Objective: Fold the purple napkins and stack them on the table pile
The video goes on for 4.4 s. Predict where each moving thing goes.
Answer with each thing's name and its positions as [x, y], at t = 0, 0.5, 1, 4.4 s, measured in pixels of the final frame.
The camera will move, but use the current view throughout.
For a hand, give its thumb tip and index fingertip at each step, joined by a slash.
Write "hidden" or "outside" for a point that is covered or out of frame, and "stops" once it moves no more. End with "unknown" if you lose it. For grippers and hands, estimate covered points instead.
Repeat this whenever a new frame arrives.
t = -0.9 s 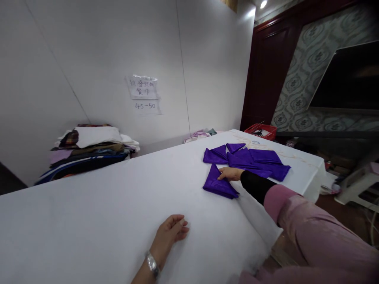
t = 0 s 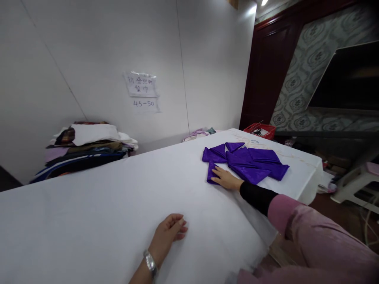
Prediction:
left hand: [185, 219]/[183, 219] [186, 220]/[184, 220] [187, 220]/[184, 220] [158, 202]/[161, 203]
right hand: [212, 179]/[211, 170] [219, 184]/[212, 174] [227, 179]/[215, 172] [161, 196]/[160, 190]

